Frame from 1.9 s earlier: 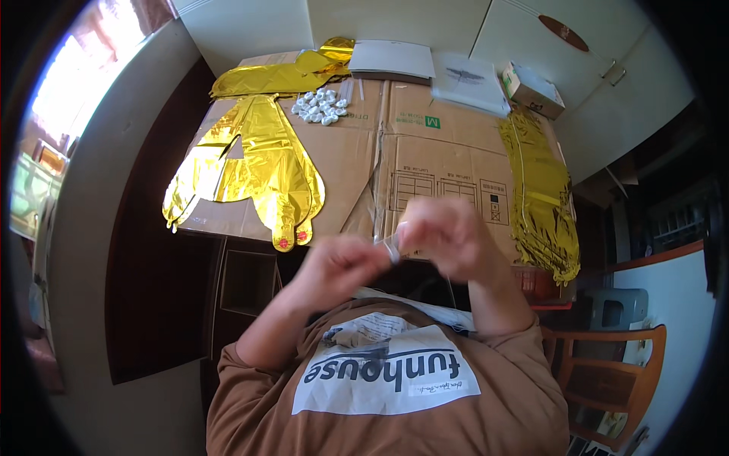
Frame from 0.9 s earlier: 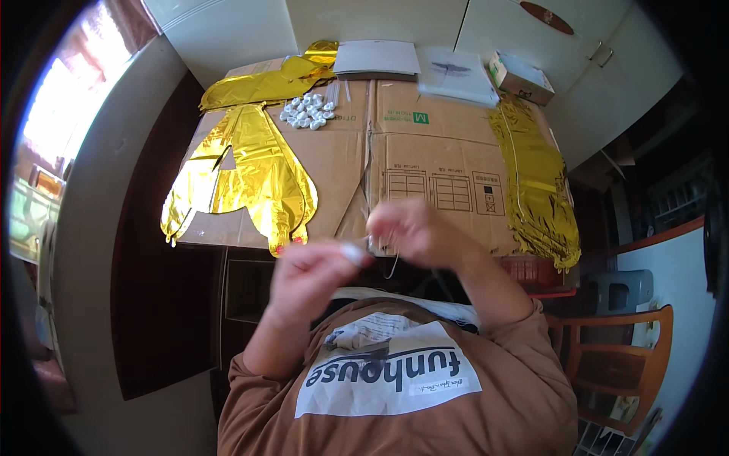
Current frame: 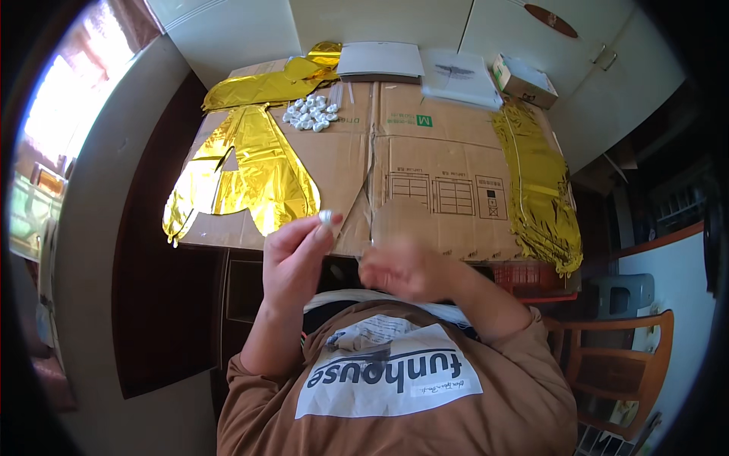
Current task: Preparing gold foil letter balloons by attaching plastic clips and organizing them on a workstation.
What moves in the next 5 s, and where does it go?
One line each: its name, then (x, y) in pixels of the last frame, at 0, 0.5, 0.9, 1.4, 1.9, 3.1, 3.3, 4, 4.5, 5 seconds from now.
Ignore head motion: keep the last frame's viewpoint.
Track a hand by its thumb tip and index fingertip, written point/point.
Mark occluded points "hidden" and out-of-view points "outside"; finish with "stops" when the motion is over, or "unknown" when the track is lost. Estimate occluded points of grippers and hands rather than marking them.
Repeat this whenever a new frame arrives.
white ribbon coil: (326, 217) (351, 234) (348, 213) (344, 226) (375, 232) (385, 262) (389, 261) (386, 259) (382, 257) (370, 233)
left hand: (338, 242)/(349, 230) (359, 254)/(368, 244) (347, 231)/(355, 221) (352, 240)/(362, 225) (366, 240)/(378, 233) (381, 266)/(385, 264) (383, 268)/(388, 264) (384, 264)/(383, 249) (378, 261)/(379, 257) (364, 239)/(361, 234)
right hand: (369, 263)/(379, 267) (371, 246)/(381, 247) (372, 252)/(376, 251) (365, 243)/(373, 243) (368, 219)/(375, 219) (392, 269)/(391, 255) (394, 270)/(395, 257) (388, 264)/(392, 258) (397, 251)/(398, 248) (375, 265)/(380, 262)

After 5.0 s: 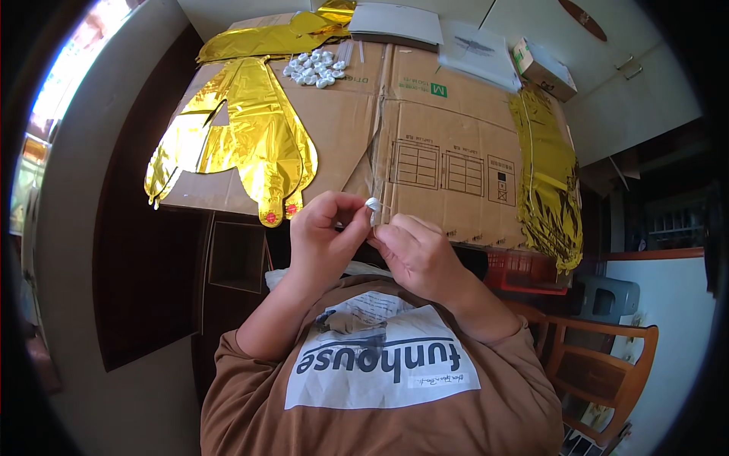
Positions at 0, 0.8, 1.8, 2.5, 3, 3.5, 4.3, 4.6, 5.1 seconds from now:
white ribbon coil: (372, 205) (396, 232) (367, 215) (360, 189) (343, 105) (347, 87) (340, 81) stops
left hand: (365, 212)/(362, 205) (378, 231)/(376, 226) (366, 220)/(364, 214) (357, 197)/(351, 194) (333, 154)/(331, 147) (325, 211)/(326, 200) (317, 256)/(315, 249) (318, 272)/(313, 270) (368, 263)/(366, 257)
right hand: (376, 242)/(381, 239) (387, 207)/(398, 207) (376, 215)/(382, 208) (371, 203)/(364, 192) (347, 103)/(349, 115) (347, 85)/(364, 89) (397, 275)/(399, 269) (384, 426)/(354, 413) (462, 448)/(431, 452)

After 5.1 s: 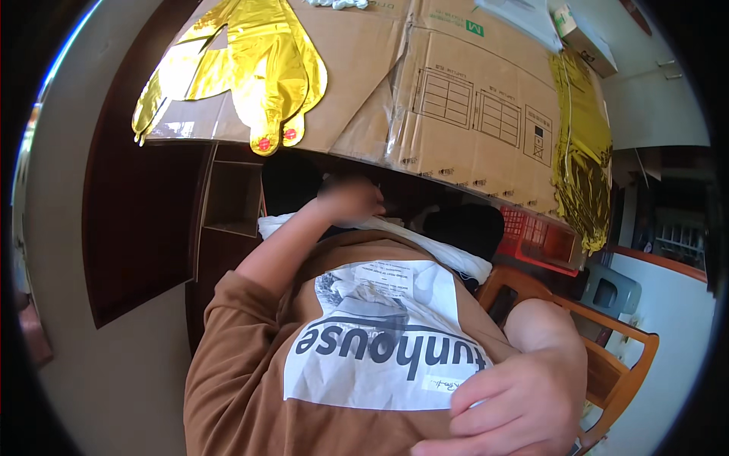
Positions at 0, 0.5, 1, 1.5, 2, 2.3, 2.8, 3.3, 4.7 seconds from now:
white ribbon coil: hidden (403, 215) (387, 269) (395, 246) (352, 104) (363, 139) (234, 140) (137, 157) (453, 174)
left hand: (377, 209)/(375, 202) (387, 206)/(387, 204) (368, 264)/(372, 264) (365, 259)/(382, 255) (343, 125)/(353, 119) (347, 146)/(356, 131) (307, 150)/(302, 160) (167, 187)/(176, 208) (411, 151)/(429, 145)
right hand: outside (427, 242)/(429, 210) (400, 225)/(401, 230) (415, 166)/(418, 164) (386, 214)/(393, 221) (376, 196)/(387, 200) (290, 120)/(312, 117) (192, 93)/(208, 81) (470, 66)/(467, 83)

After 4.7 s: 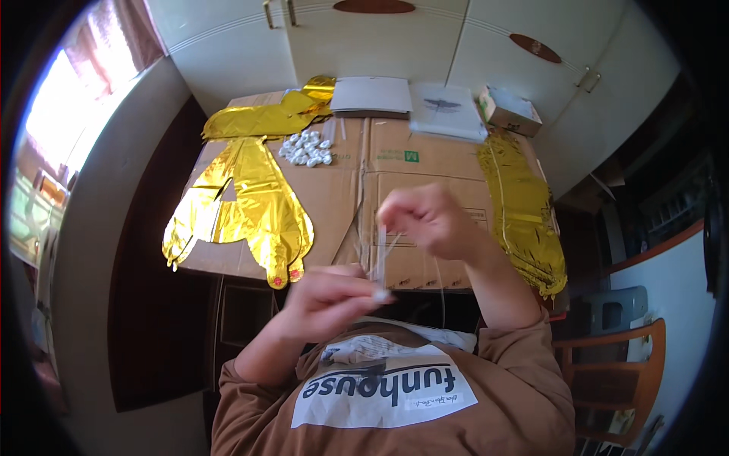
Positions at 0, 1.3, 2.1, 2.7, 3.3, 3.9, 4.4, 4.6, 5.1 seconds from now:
white ribbon coil: (382, 294) (355, 224) (356, 221) (372, 227) (363, 217) (362, 227) (370, 258) (364, 262) (358, 257)
left hand: (360, 287)/(368, 283) (356, 247)/(365, 239) (358, 234)/(365, 228) (371, 234)/(380, 229) (360, 222)/(371, 215) (354, 236)/(367, 226) (371, 270)/(372, 264) (367, 270)/(369, 267) (358, 263)/(362, 261)
right hand: (380, 239)/(384, 243) (379, 257)/(381, 254) (377, 239)/(377, 242) (377, 242)/(379, 243) (368, 240)/(374, 236) (369, 251)/(373, 249) (376, 262)/(381, 251) (374, 257)/(376, 255) (370, 259)/(367, 251)

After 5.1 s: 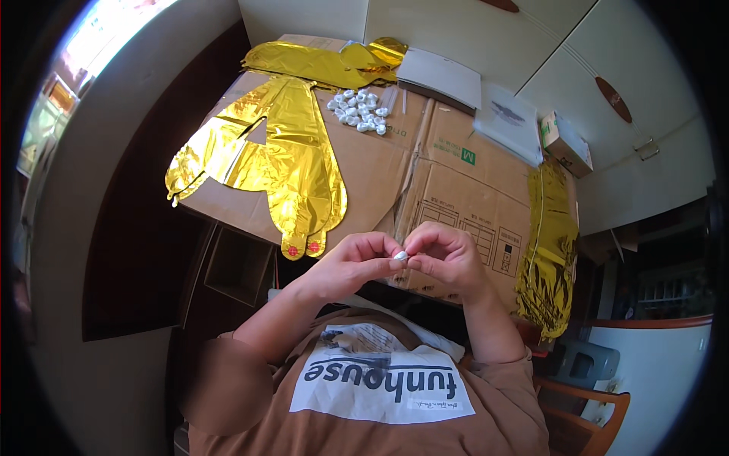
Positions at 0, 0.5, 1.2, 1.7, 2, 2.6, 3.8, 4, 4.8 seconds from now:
white ribbon coil: (401, 256) (374, 195) (391, 128) stops
gold foil letter A balloon: (280, 148) (280, 148) (280, 148) (279, 149) (283, 146) (284, 133) (121, 163) (236, 154) (419, 204)
left hand: (397, 262)/(401, 260) (364, 198)/(372, 192) (304, 228)/(311, 210) (296, 217)/(292, 213) (288, 192)/(288, 199) (296, 171)/(289, 129) (105, 145)/(110, 126) (262, 212)/(282, 166) (412, 207)/(423, 169)
right hand: (410, 261)/(409, 251) (382, 194)/(383, 193) (397, 120)/(398, 125) (348, 225)/(352, 225) (317, 224)/(314, 209) (310, 189)/(314, 180) (284, 146)/(287, 121) (303, 122)/(293, 127) (492, 195)/(519, 170)

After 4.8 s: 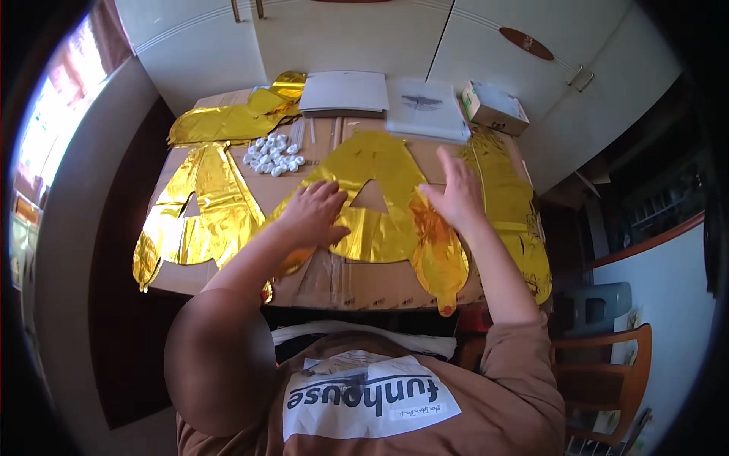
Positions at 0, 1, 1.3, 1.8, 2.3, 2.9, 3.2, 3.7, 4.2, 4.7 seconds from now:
gold foil letter A balloon: (374, 217) (269, 210) stops
wide gold foil letter balloon: (510, 211) (485, 216) (493, 214) (592, 277) (591, 210) (379, 235) (373, 223) (334, 193) stops
left hand: (344, 229)/(345, 189) (461, 170)/(462, 163) (482, 170)/(482, 164) (482, 190)/(478, 161) (509, 182)/(506, 171) (349, 241)/(338, 218) (329, 253)/(323, 223) (273, 125)/(268, 119) (276, 126)/(264, 104) (288, 105)/(284, 108)
right hand: (422, 189)/(442, 155) (491, 158)/(493, 161) (497, 157)/(497, 159) (639, 274)/(638, 262) (611, 211)/(606, 203) (365, 137)/(368, 141) (362, 140)/(360, 139) (322, 110)/(322, 105) (299, 78)/(309, 74) (304, 91)/(308, 93)

